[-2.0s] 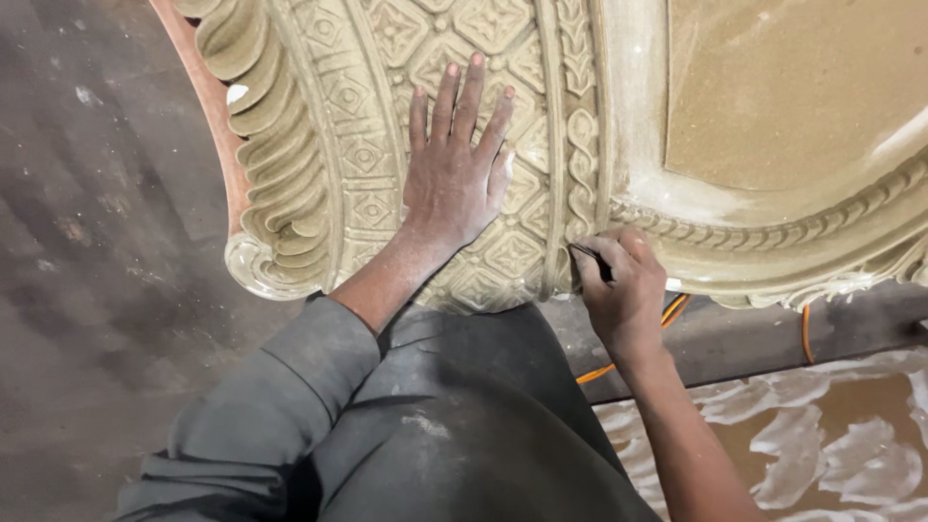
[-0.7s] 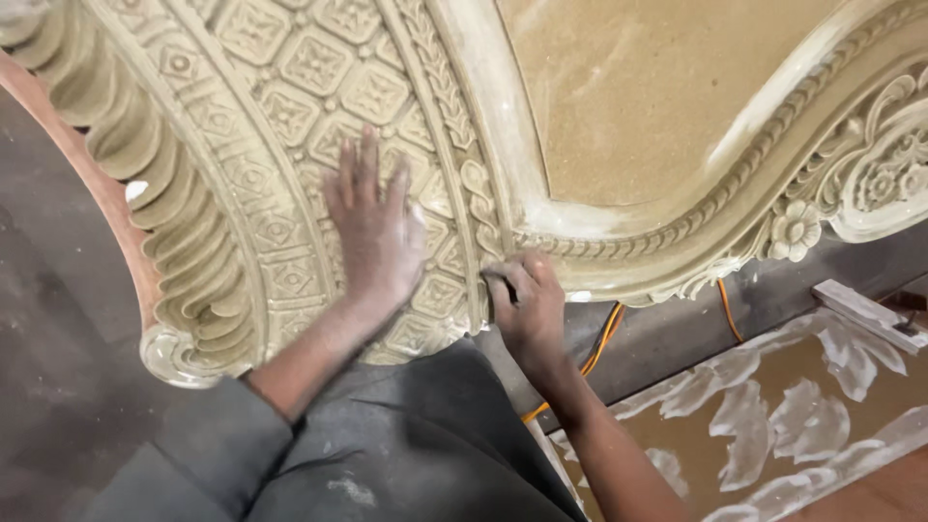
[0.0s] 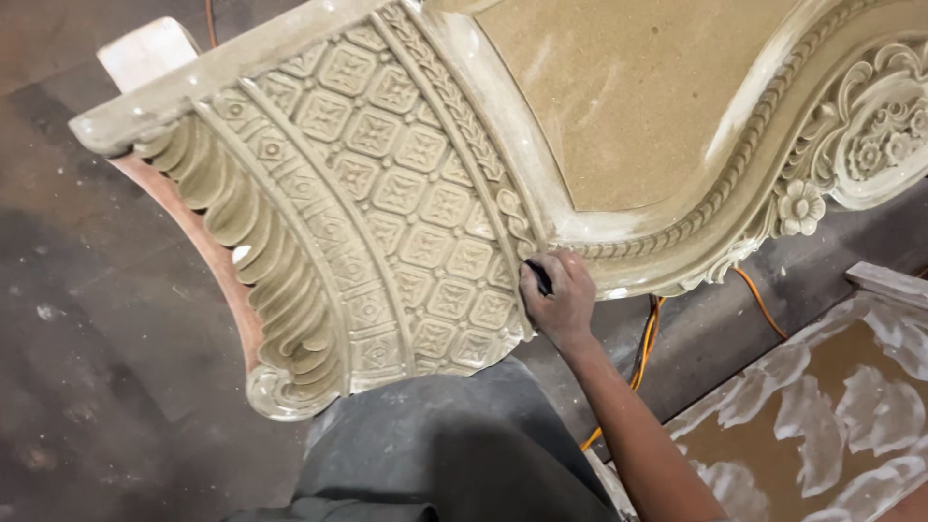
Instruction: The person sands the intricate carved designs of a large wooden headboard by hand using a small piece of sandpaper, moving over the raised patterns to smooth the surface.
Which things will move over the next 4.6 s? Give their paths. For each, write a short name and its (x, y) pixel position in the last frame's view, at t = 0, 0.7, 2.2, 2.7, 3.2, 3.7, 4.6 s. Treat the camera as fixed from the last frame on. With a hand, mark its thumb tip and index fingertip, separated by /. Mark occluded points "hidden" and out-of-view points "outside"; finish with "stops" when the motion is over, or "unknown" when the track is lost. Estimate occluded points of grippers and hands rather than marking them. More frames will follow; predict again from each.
small folded dark sandpaper: (539, 276) (537, 268) (575, 269) (569, 287) (554, 267) (557, 293) (563, 289)
left hand: (406, 126)/(389, 73) (289, 35)/outside (638, 356)/(639, 335) (488, 268)/(491, 255) (485, 276)/(490, 259) (480, 279)/(489, 261) (476, 277)/(486, 257)
right hand: (525, 268)/(535, 261) (523, 259)/(533, 253) (558, 265)/(568, 260) (550, 280)/(558, 271) (538, 258)/(539, 253) (538, 290)/(541, 280) (545, 280)/(554, 277)

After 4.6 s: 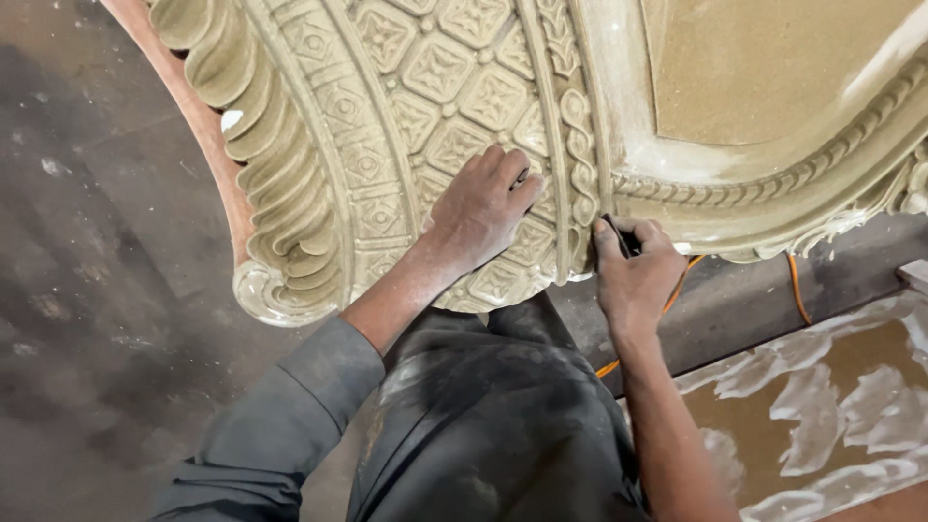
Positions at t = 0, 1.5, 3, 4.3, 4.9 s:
small folded dark sandpaper: (622, 238) (602, 257) (602, 269) (620, 273) (625, 268)
right hand: (601, 222)/(614, 220) (581, 249)/(594, 243) (576, 261)/(588, 258) (594, 265)/(601, 256) (645, 256)/(616, 242)

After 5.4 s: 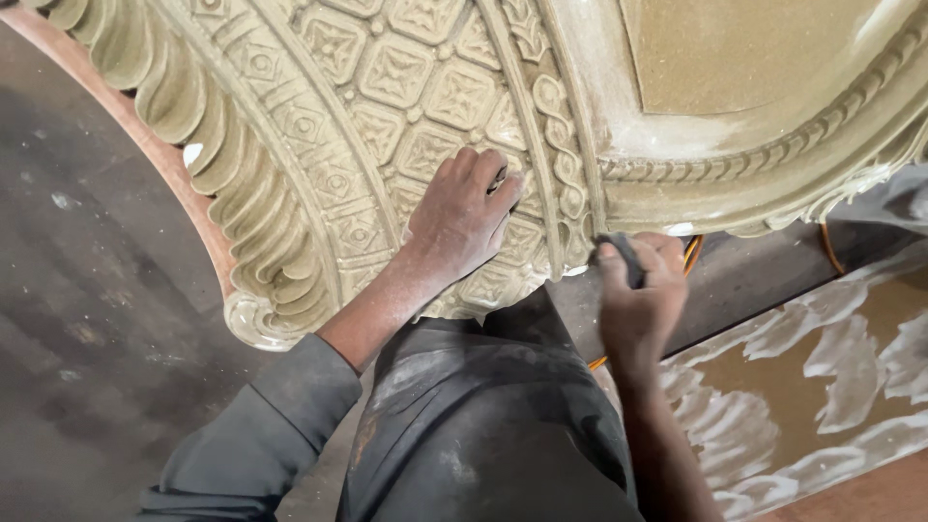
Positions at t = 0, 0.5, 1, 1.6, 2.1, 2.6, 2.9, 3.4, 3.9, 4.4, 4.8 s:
small folded dark sandpaper: (624, 257) (592, 249) (585, 227) (587, 232) (579, 248) (540, 213) (550, 212) (588, 266) (561, 177) (545, 185) (588, 203)
left hand: (498, 209)/(515, 177) (497, 210)/(511, 179) (489, 208)/(505, 177) (492, 211)/(505, 177) (498, 198)/(509, 173) (501, 174)/(504, 159) (503, 175)/(500, 161) (503, 185)/(497, 168) (497, 189)/(497, 163) (493, 185)/(496, 164) (492, 180)/(497, 165)
right hand: (608, 253)/(612, 244) (582, 246)/(589, 238) (578, 221)/(583, 217) (580, 228)/(584, 223) (616, 276)/(602, 256) (604, 231)/(556, 203) (601, 225)/(566, 204) (623, 261)/(587, 238) (599, 194)/(577, 180) (578, 207)/(540, 172) (608, 196)/(594, 173)

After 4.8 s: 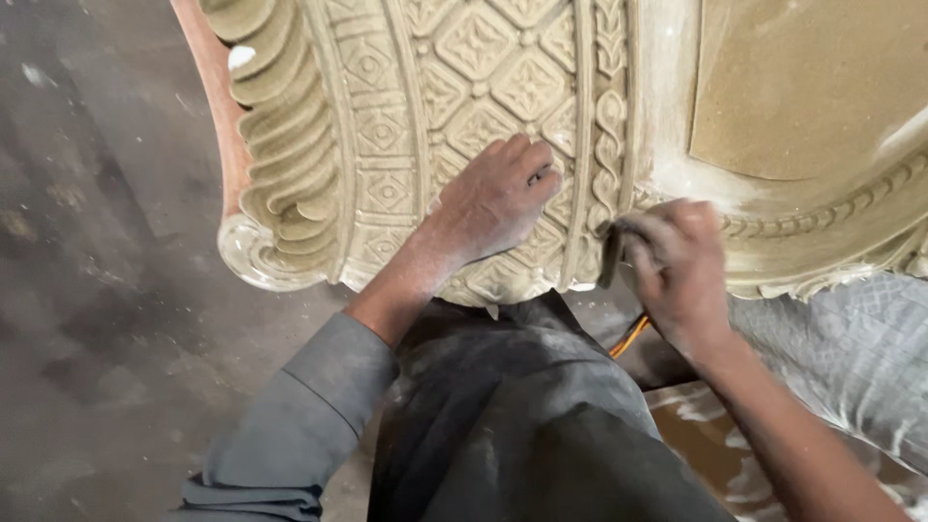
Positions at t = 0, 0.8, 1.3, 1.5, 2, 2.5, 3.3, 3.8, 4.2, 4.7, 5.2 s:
small folded dark sandpaper: (615, 244) (554, 285) (514, 281) (533, 242) (542, 209) (546, 249) (543, 210) (550, 203) (549, 217) (542, 192) (552, 163)
left hand: (534, 201)/(544, 190) (525, 234)/(537, 217) (512, 252)/(535, 239) (528, 221)/(541, 214) (515, 178)/(521, 175) (497, 132)/(527, 117) (507, 111)/(527, 97) (506, 117)/(519, 99) (510, 112)/(523, 94) (508, 108)/(522, 92) (490, 104)/(523, 91)
right hand: (633, 243)/(628, 219) (585, 282)/(567, 264) (531, 266)/(529, 252) (539, 233)/(537, 224) (523, 201)/(530, 198) (542, 230)/(558, 233) (539, 201)/(548, 197) (542, 187)/(553, 182) (543, 203)/(555, 201) (540, 170)/(551, 163) (542, 174)/(553, 140)

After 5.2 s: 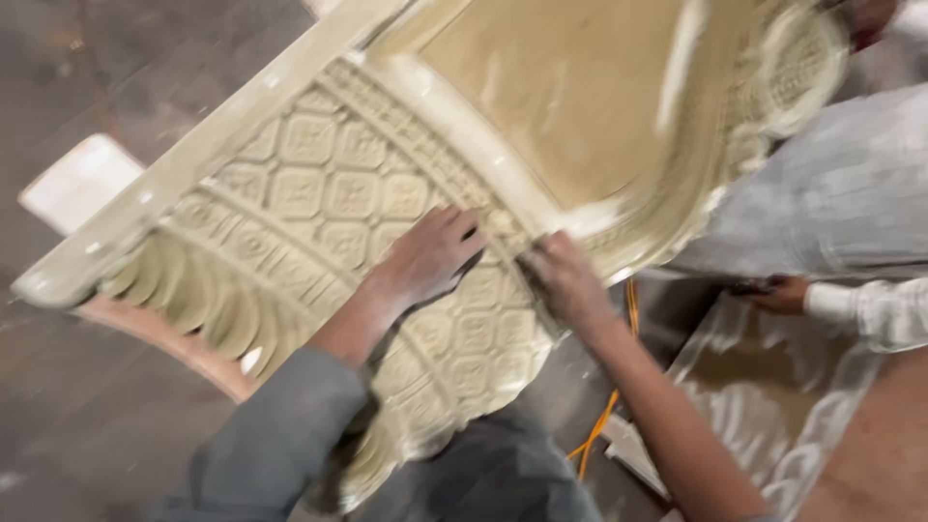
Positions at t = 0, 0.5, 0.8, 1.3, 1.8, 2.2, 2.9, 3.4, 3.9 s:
small folded dark sandpaper: (531, 267) (530, 267) (540, 270) (516, 261) (542, 265) (534, 263) (519, 244) (521, 248) (552, 232)
left hand: (466, 261)/(482, 242) (462, 263)/(468, 250) (460, 263)/(467, 247) (462, 261)/(470, 245) (449, 260)/(466, 240) (468, 251)/(473, 238) (469, 244)/(475, 224) stops
right hand: (529, 277)/(521, 254) (523, 276)/(518, 259) (522, 268)/(527, 256) (508, 259)/(510, 254) (531, 263)/(535, 256) (527, 261)/(530, 254) (508, 237)/(514, 234) (518, 249)/(516, 233) (531, 237)/(533, 230)

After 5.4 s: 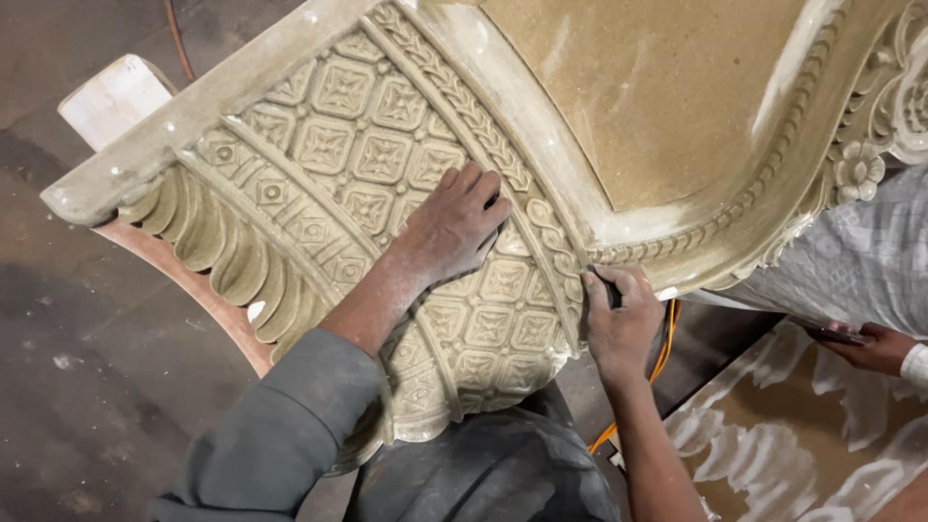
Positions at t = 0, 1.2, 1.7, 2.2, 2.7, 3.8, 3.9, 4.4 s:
small folded dark sandpaper: (606, 287) (596, 279) (613, 288) (607, 305) (618, 335) (564, 312) (571, 315) (578, 258)
right hand: (590, 275)/(600, 272) (583, 261)/(588, 265) (603, 272)/(608, 267) (591, 295)/(598, 291) (602, 314)/(613, 316) (556, 306)/(560, 300) (562, 297)/(566, 296) (568, 245)/(577, 245)

